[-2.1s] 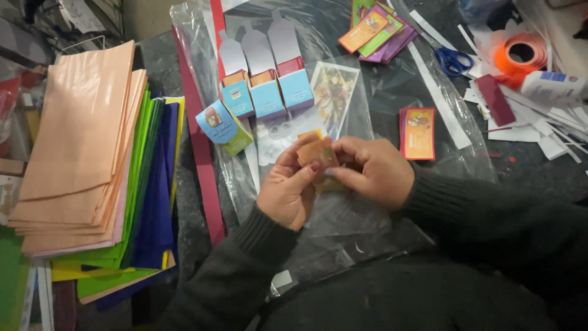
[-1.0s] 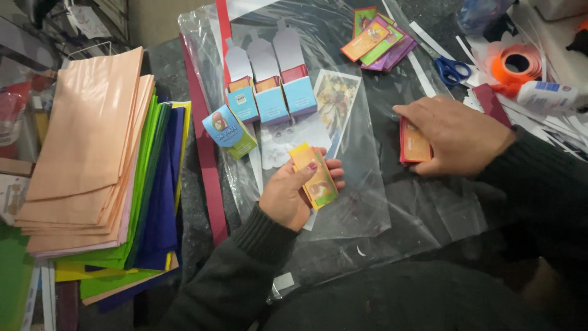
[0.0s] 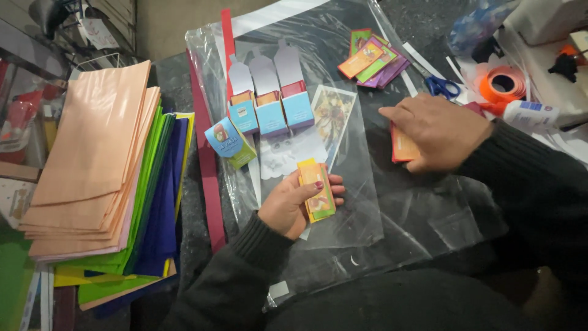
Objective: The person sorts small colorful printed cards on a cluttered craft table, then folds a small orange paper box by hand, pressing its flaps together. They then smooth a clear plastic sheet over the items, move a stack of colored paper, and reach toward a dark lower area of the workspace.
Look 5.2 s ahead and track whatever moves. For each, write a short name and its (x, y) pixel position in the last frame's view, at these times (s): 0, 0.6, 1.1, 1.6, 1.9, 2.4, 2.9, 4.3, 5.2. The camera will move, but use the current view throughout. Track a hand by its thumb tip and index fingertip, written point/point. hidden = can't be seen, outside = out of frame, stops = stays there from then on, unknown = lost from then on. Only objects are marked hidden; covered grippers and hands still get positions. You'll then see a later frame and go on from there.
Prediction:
yellow-orange card stack: (316, 189) (322, 201) hidden hidden hidden (423, 94) (427, 119) (418, 143) (418, 143)
left hand: (318, 184)/(325, 167) (323, 191)/(332, 173) (318, 186)/(325, 172) (330, 192)/(340, 186) (338, 199)/(348, 189) (341, 199)/(350, 180) (344, 203)/(353, 186) (256, 256)/(245, 224) (250, 273)/(226, 227)
right hand: (406, 165)/(377, 109) (337, 230)/(298, 161) (323, 223)/(287, 164) (325, 215)/(298, 174) (330, 188)/(318, 177) (437, 75)/(429, 63) (441, 112)/(440, 89) (383, 259)/(378, 224) (392, 255)/(383, 218)

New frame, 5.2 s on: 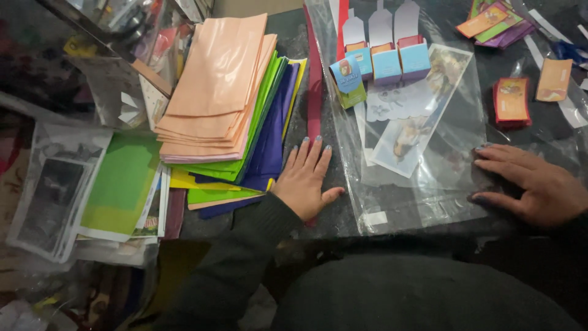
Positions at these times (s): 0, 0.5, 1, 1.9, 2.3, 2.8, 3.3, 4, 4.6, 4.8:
blue and green paper box: (348, 81) (348, 81) (348, 81) (348, 81) (349, 84) (346, 90) (349, 89) (206, 100) (201, 112) (200, 112)
open blue box with red cards: (414, 57) (414, 57) (414, 57) (414, 57) (414, 57) (414, 57) (414, 57) (414, 57) (414, 57) (406, 68)
left hand: (340, 192)/(325, 148) (352, 198)/(335, 152) (344, 210)/(319, 160) (349, 176)/(346, 153) (354, 109)/(340, 50) (348, 85)/(338, 70) (353, 102)/(346, 68) (207, 100)/(177, 79) (208, 117)/(163, 89) (249, 109)/(205, 69)
right hand: (484, 200)/(481, 163) (490, 196)/(481, 161) (492, 195)/(487, 160) (485, 198)/(481, 166) (481, 198)/(478, 166) (480, 199)/(478, 168) (484, 196)/(478, 166) (487, 195)/(486, 166) (429, 126)/(423, 80) (398, 96)/(388, 54)

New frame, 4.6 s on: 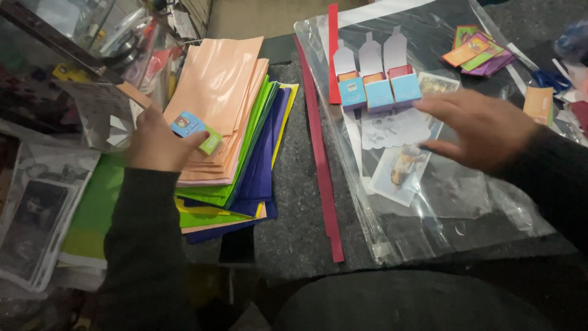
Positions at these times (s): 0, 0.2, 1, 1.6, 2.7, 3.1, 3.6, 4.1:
open blue box with emblem: (351, 90) (351, 90) (350, 82) (284, 145) (252, 204) (214, 212) (251, 191) (261, 192)
open blue box with orange cards: (378, 93) (378, 93) (379, 88) (336, 117) (271, 138) stops
open blue box with red cards: (404, 86) (401, 89) (397, 82) (360, 114) (280, 120) (285, 119) stops
bright red paper strip: (334, 53) (334, 53) (334, 53) (293, 106) (290, 171) (298, 177) (345, 95) (317, 146)
left hand: (204, 138)/(157, 109) (248, 131)/(203, 93) (349, 90)/(352, 76) (283, 156)/(284, 137) (270, 226)/(247, 202) (237, 227)/(203, 211) (267, 212)/(245, 186) (276, 210)/(252, 180)
right hand: (427, 150)/(420, 105) (395, 119)/(385, 78) (393, 107)/(385, 76) (360, 137)/(348, 102) (283, 151)/(258, 129) (306, 182)/(304, 171) (340, 82)/(332, 85) (319, 140)/(318, 130)

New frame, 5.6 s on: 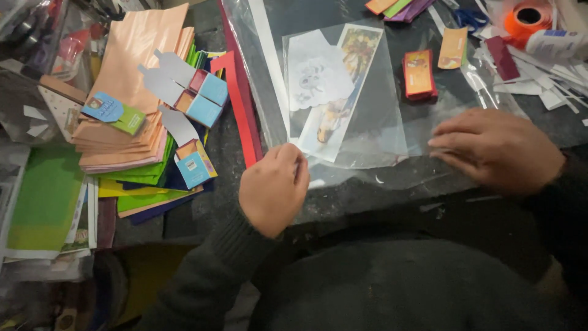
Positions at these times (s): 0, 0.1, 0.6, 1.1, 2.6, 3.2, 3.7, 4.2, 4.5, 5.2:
large clear bag with dark sheets: (363, 69) (367, 67) (380, 61) (378, 55) (365, 50) (336, 36) (352, 42) (363, 44) (365, 49) (365, 72)
small clear sleeve with pictures: (343, 97) (343, 97) (346, 92) (340, 77) (336, 70) (331, 75) (345, 79) (343, 90) (343, 90) (341, 97)
left hand: (304, 162)/(298, 159) (317, 168)/(309, 157) (352, 155)/(349, 149) (352, 117)/(340, 118) (343, 100)/(335, 102) (344, 115)/(340, 116) (347, 135)/(344, 133) (342, 158)/(340, 155) (334, 177)/(335, 172) (288, 208)/(294, 196)
right hand: (438, 170)/(432, 139) (442, 156)/(439, 140) (454, 130)/(453, 115) (409, 142)/(406, 129) (390, 130)/(412, 105) (333, 146)/(334, 141) (401, 153)/(399, 146) (450, 193)/(437, 161) (472, 164)/(471, 135) (514, 159)/(507, 149)

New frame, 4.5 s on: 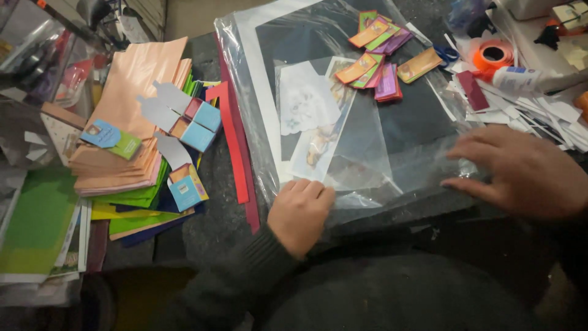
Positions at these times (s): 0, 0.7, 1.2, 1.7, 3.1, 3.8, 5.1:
large clear bag with dark sheets: (342, 99) (347, 113) (352, 113) (354, 115) (333, 114) (331, 111) (338, 110)
small clear sleeve with pictures: (331, 124) (330, 130) (332, 132) (334, 134) (306, 130) (309, 126) (317, 125)
left hand: (323, 207)/(324, 201) (280, 237)/(286, 225) (284, 238)/(288, 230) (314, 235)/(311, 230) (325, 219)/(318, 215) (327, 220)/(322, 215) (322, 211)/(321, 201)
right hand: (452, 193)/(449, 166) (493, 187)/(486, 177) (498, 201)/(489, 190) (505, 197)/(501, 189) (301, 142)/(320, 115) (295, 150)/(291, 131) (360, 177)/(357, 167)

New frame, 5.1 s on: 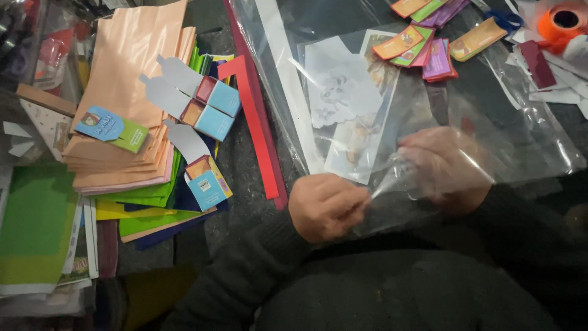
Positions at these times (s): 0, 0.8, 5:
large clear bag with dark sheets: (386, 87) (394, 98) (304, 79)
small clear sleeve with pictures: (360, 106) (377, 122) hidden
left hand: (365, 207)/(366, 198) (358, 211)/(351, 199) (62, 124)/outside
right hand: (405, 165)/(404, 155) (421, 193)/(409, 182) unknown

